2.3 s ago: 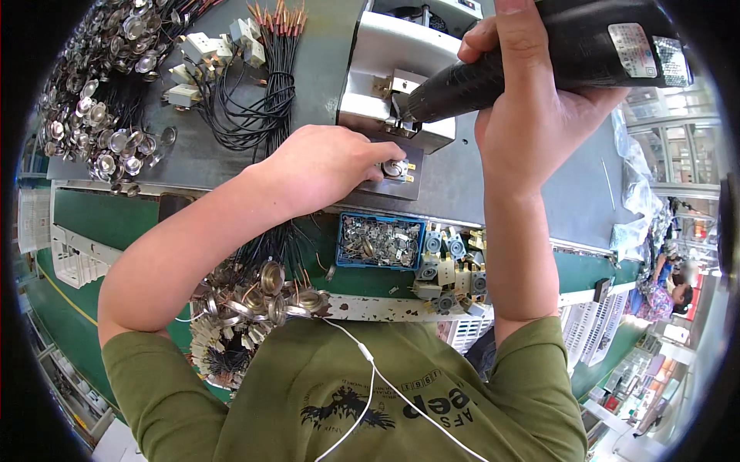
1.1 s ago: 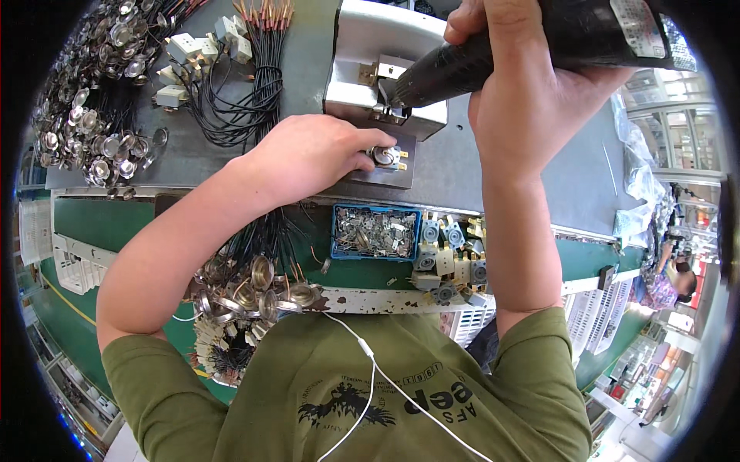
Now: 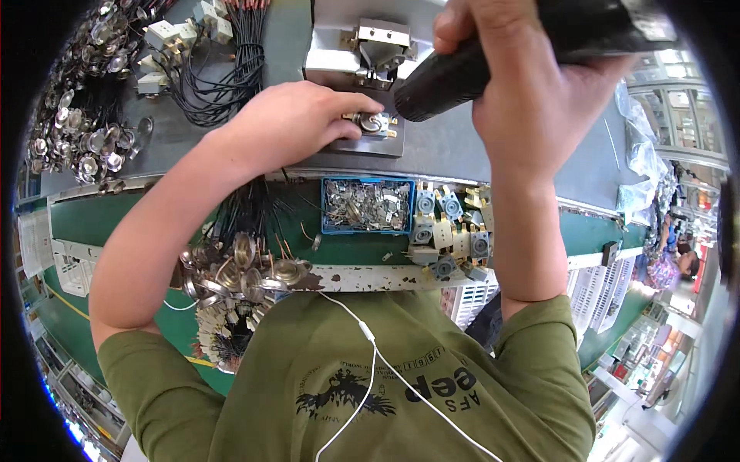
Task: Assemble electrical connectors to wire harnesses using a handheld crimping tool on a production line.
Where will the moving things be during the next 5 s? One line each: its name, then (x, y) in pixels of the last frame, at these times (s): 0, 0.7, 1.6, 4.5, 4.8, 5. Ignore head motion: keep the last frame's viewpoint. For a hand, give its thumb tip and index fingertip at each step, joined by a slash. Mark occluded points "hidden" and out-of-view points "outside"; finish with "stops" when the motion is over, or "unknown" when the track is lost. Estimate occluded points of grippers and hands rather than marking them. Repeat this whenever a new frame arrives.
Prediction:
black electric screwdriver: (543, 32) (517, 43) (478, 86) hidden (373, 76) (446, 20)
left hand: (354, 135)/(368, 110) (356, 132)/(375, 109) (368, 190)/(372, 190) (337, 143)/(338, 135) (345, 135)/(343, 118) (350, 136)/(343, 113)
right hand: outside (397, 8)/outside (520, 32)/(547, 27) unknown

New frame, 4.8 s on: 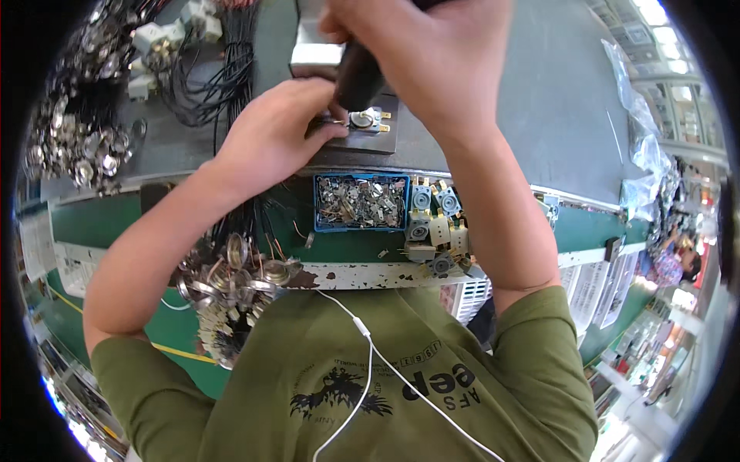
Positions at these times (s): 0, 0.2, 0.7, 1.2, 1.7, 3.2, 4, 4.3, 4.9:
black electric screwdriver: (362, 67) (440, 6) (457, 4) (504, 5) stops
single black lead with metal disc: hidden hidden hidden hidden hidden (246, 171) (275, 184) (274, 191) (268, 194)
bundle of black leads with metal discs: (235, 104) (235, 104) (235, 104) (235, 104) (235, 104) (188, 162) (205, 148) (210, 154) (209, 153)
left hand: (336, 129)/(334, 111) (342, 130)/(335, 106) (348, 132)/(336, 115) (338, 132)/(353, 105) (232, 135)/(192, 114) (188, 165)/(196, 127) (219, 223)/(221, 207) (228, 251)/(233, 245) (224, 258)/(228, 257)

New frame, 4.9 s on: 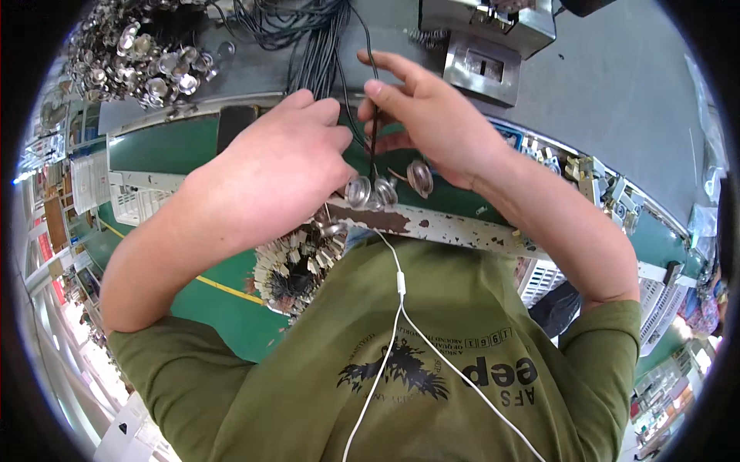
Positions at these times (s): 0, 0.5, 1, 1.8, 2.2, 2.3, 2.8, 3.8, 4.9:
white thermostat switch body with brass tabs: hidden hidden hidden hidden hidden hidden hidden (599, 159) (480, 61)
single black lead with metal disc: (375, 125) (424, 124) (443, 111) (434, 98) (434, 80) (427, 70) (494, 96) (458, 126) (472, 112)
bundle of black leads with metal discs: (314, 72) (311, 77) (324, 140) stops
left hand: (313, 186)/(317, 186) (319, 172)/(348, 146) (376, 117)/(380, 114) (277, 91)/(273, 88) (303, 74)/(302, 70) (321, 48)/(317, 42) (453, 90)/(464, 79) (414, 105)/(430, 99) (409, 90)/(426, 81)
right hand: (363, 87)/(353, 66) (401, 102)/(381, 81) (469, 161)/(437, 108) (470, 154)/(450, 121) (487, 153)/(466, 104) (499, 152)/(475, 100) (524, 124)/(512, 102) (598, 174)/(601, 152) (495, 85)/(477, 59)

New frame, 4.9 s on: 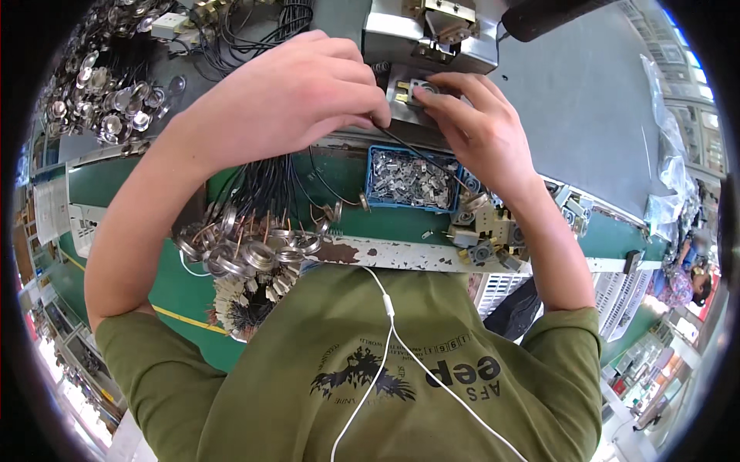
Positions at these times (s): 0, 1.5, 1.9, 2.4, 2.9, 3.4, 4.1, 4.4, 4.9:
white thermostat switch body with brass tabs: (419, 94) (437, 100) (429, 99) stops
single black lead with metal disc: (410, 148) (411, 143) (420, 125) (450, 132) (443, 117) (439, 138) (445, 124) (427, 143) (427, 150)
left hand: (349, 131)/(365, 121) (412, 109)/(416, 91) (369, 127)/(388, 112) (402, 126)/(413, 119) (393, 105)/(397, 90) (389, 138)/(392, 125) (394, 140)/(390, 115) (396, 153)/(384, 123) (399, 165)/(388, 129)
right hand: (435, 114)/(416, 92) (429, 178)/(435, 146) (453, 162)/(437, 133) (468, 154)/(466, 119) (466, 118)/(427, 106) (475, 150)/(460, 115) (453, 136)/(452, 93) (428, 160)/(410, 125) (430, 176)/(418, 134)

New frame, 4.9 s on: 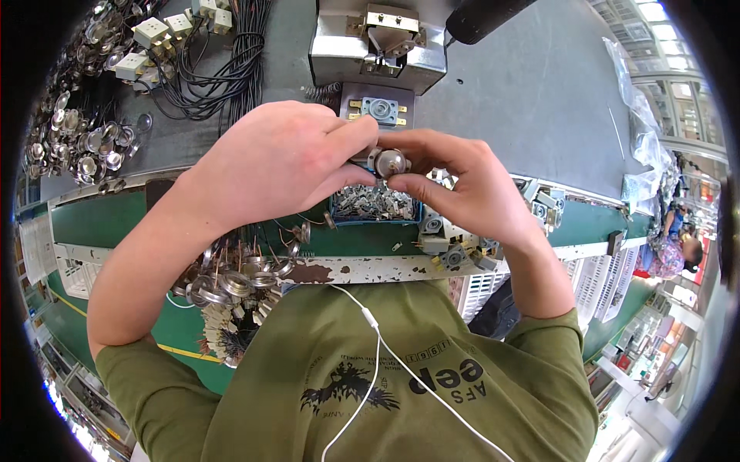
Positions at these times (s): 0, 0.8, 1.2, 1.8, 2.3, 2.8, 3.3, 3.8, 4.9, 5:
black electric screwdriver: (486, 16) (486, 16) (486, 16) (551, 6) outside outside outside (551, 20) (443, 64) (500, 65)
single black lead with metal disc: (387, 163) (386, 109) (382, 111) (379, 114) (379, 114) (381, 111) (382, 112) (379, 109) (379, 109) (386, 107)
left hand: (361, 181)/(347, 146) (369, 128)/(373, 105) (363, 126)/(368, 102) (365, 127)/(370, 103) (360, 129)/(370, 104) (365, 125)/(371, 101) (365, 128)/(373, 103) (363, 124)/(373, 97) (357, 123)/(367, 93) (364, 122)/(380, 89)
right hand: (393, 188)/(379, 147) (413, 149)/(426, 76) unknown

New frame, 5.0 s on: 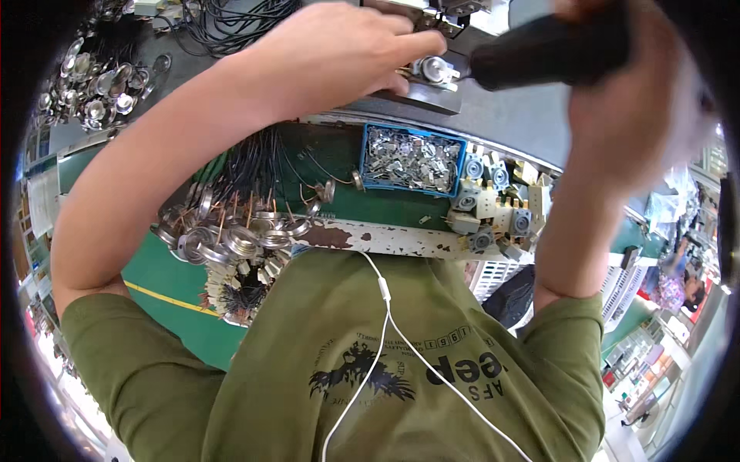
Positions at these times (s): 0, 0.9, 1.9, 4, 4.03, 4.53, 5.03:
black electric screwdriver: (561, 49) (611, 63) outside (480, 27) (477, 30) outside outside
left hand: (404, 82)/(426, 50) (382, 173)/(380, 171) (391, 164)/(398, 158) (377, 83)/(386, 74) (376, 83)/(386, 74) (380, 86)/(389, 77) (395, 87)/(372, 61)

